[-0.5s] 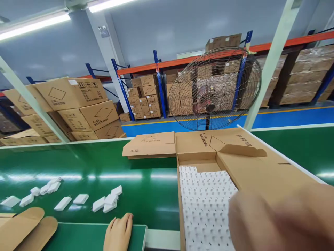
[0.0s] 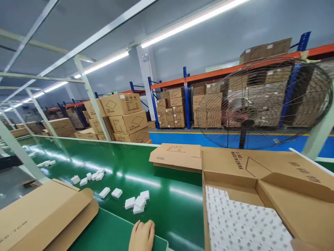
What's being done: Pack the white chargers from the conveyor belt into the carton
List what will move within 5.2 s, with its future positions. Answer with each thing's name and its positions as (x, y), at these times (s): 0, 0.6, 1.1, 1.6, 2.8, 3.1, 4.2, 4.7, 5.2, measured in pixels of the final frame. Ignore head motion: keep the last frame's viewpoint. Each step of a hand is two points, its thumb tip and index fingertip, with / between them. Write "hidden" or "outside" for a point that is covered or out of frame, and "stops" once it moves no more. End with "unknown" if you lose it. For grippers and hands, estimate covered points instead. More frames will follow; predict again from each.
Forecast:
bunch of white chargers: (138, 202) (138, 202) (143, 209) (150, 206) (165, 217) (164, 219) hidden hidden outside
left hand: (153, 224)/(157, 230) (151, 225)/(156, 232) (151, 224)/(157, 228) (148, 217)/(154, 209) (161, 230)/(160, 208) (145, 223)/(152, 220) (144, 221)/(150, 218) (152, 221)/(153, 234) (152, 221)/(153, 234)

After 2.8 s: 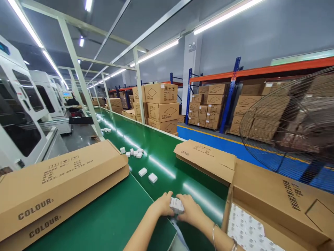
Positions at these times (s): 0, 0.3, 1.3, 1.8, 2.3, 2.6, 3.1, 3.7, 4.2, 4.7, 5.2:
bunch of white chargers: (176, 205) (175, 206) hidden hidden outside outside outside hidden hidden hidden hidden
pair of white chargers: (148, 175) (148, 175) (148, 175) (148, 175) (148, 175) (148, 175) (148, 175) (148, 175) (148, 175) (162, 197) (162, 202)
left hand: (170, 213)/(172, 195) (158, 200)/(164, 201) (157, 198)/(163, 199) (164, 202)/(163, 213) (164, 202)/(162, 213) (165, 203)/(162, 214) (165, 203)/(163, 213) (164, 202)/(164, 212) (165, 202)/(163, 211) (163, 201)/(162, 208) (163, 202)/(162, 209)
right hand: (179, 221)/(176, 200) (174, 213)/(174, 198) unknown

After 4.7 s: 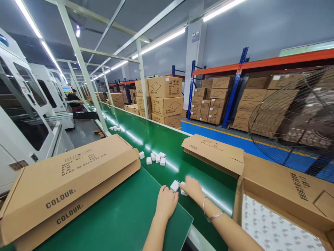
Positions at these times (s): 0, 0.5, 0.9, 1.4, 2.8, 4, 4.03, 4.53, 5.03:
pair of white chargers: (179, 188) (181, 192) (220, 215) outside hidden hidden hidden hidden hidden
pair of white chargers: (161, 155) (161, 155) (161, 155) (161, 155) (161, 155) (173, 163) (174, 164) (176, 171) (193, 200)
right hand: (181, 185)/(185, 183) (177, 180)/(179, 180) (221, 203)/(212, 199) (245, 232)/(229, 223) (267, 199)/(263, 199) (181, 169)/(181, 166) (181, 170)/(181, 167) (190, 183)/(188, 173) (213, 220)/(210, 206)

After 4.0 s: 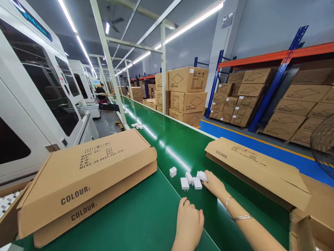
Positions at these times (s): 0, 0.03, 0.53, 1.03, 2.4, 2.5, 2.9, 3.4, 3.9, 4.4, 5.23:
pair of white chargers: (202, 176) (203, 177) (239, 221) hidden hidden hidden hidden hidden hidden hidden hidden
pair of white chargers: (194, 181) (194, 181) (194, 181) (194, 181) (194, 181) (194, 181) (211, 197) (219, 200) (222, 196) (224, 201) outside
left hand: (198, 208)/(198, 215) (199, 208)/(198, 215) (200, 207)/(199, 215) (201, 208)/(200, 225) stops
right hand: (204, 179)/(204, 176) (205, 180)/(204, 177) (227, 210)/(221, 193) outside unknown

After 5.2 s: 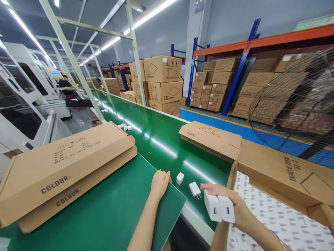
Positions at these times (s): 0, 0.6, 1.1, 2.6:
pair of white chargers: (219, 208) (264, 181) hidden hidden
pair of white chargers: (187, 184) (187, 184) (187, 184) (198, 195)
right hand: (211, 207)/(206, 194) (262, 185)/(261, 179) unknown

